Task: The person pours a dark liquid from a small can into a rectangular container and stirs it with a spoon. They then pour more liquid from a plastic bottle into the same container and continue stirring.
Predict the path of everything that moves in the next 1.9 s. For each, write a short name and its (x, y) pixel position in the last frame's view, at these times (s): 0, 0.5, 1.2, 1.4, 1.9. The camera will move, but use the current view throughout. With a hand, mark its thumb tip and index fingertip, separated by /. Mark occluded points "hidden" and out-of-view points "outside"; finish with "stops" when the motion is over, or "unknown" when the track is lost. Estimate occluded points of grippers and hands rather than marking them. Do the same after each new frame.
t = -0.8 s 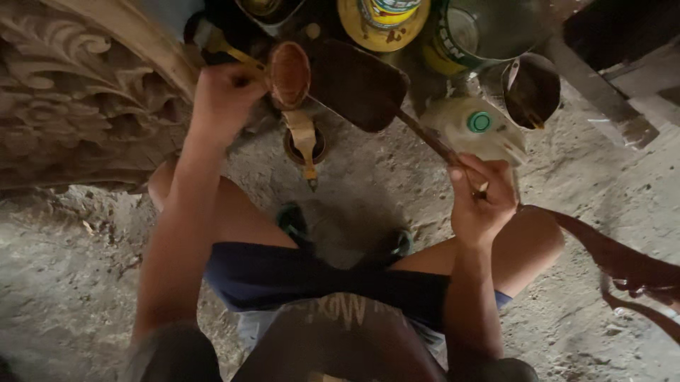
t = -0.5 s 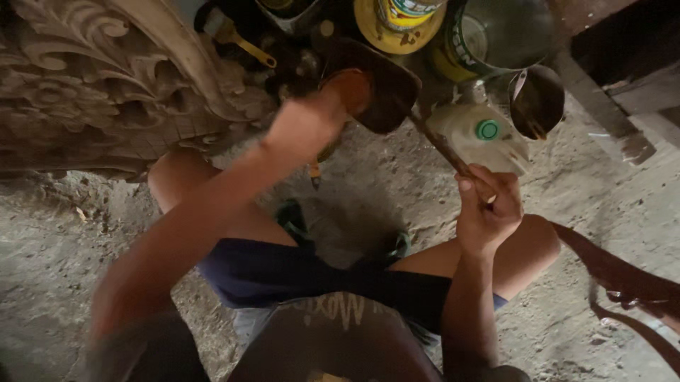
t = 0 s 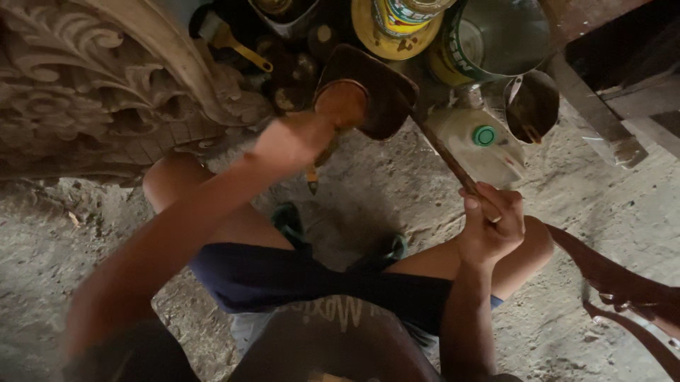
round orange-stained can lid: (341, 103) (299, 76) (263, 108) (276, 126) (300, 146)
wooden stirring stick: (450, 161) (420, 137) (401, 98) stops
yellow-handled paintbrush with pale bristles: (311, 175) (311, 175) (311, 175) (294, 156) (331, 155)
left hand: (312, 139)/(317, 136) (272, 90)/(278, 90) (249, 126)/(251, 126) (269, 147)/(264, 144) (291, 179)/(294, 174)
right hand: (468, 192)/(480, 185) (463, 152)/(465, 150) (312, 180)/(319, 182) (313, 180)/(318, 183) (347, 183)/(356, 180)

